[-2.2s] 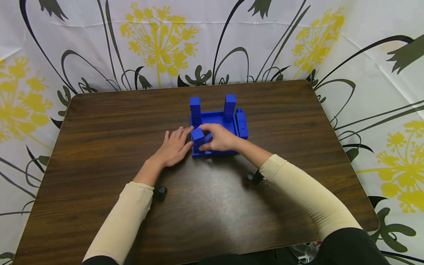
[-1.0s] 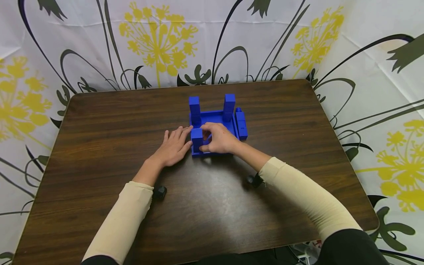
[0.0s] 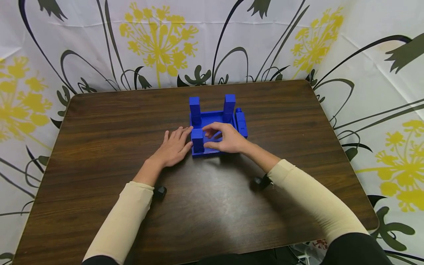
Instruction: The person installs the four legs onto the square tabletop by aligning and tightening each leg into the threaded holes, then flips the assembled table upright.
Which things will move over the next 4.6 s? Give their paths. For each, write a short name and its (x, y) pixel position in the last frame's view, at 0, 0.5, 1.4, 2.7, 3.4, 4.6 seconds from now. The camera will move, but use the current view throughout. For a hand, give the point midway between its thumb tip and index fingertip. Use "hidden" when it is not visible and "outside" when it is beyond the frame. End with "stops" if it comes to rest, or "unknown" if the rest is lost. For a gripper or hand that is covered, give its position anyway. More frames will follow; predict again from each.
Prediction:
blue table leg: (242, 124) (243, 126) (242, 130) (241, 124) (237, 135) (236, 136)
right hand: (197, 139) (234, 121) (235, 124) (231, 128) (227, 137) (226, 139)

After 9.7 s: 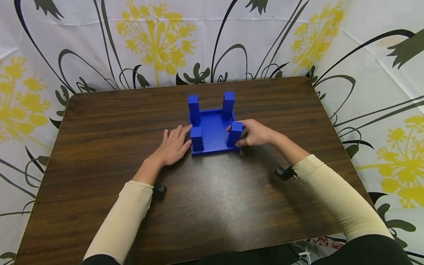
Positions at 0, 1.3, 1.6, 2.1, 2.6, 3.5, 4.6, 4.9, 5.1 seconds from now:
right hand: (224, 138) (224, 138) (225, 138) (225, 139) (225, 138) (225, 139) (225, 129) stops

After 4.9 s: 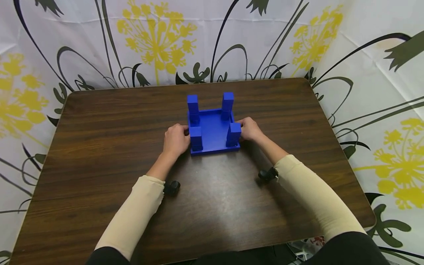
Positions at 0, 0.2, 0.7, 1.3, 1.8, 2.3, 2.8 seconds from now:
blue square tabletop with two legs attached: (213, 131) (212, 130) (209, 127) (205, 126) (203, 123) (205, 127) (202, 122)
blue table leg: (196, 138) (195, 139) (192, 137) (184, 131) (182, 126) (179, 114) (176, 92)
blue table leg: (233, 134) (232, 135) (231, 133) (226, 127) (227, 121) (226, 107) (219, 83)
left hand: (182, 130) (182, 128) (179, 124) (173, 122) (170, 118) (172, 121) (172, 128)
right hand: (224, 128) (224, 127) (222, 123) (219, 116) (221, 119) stops

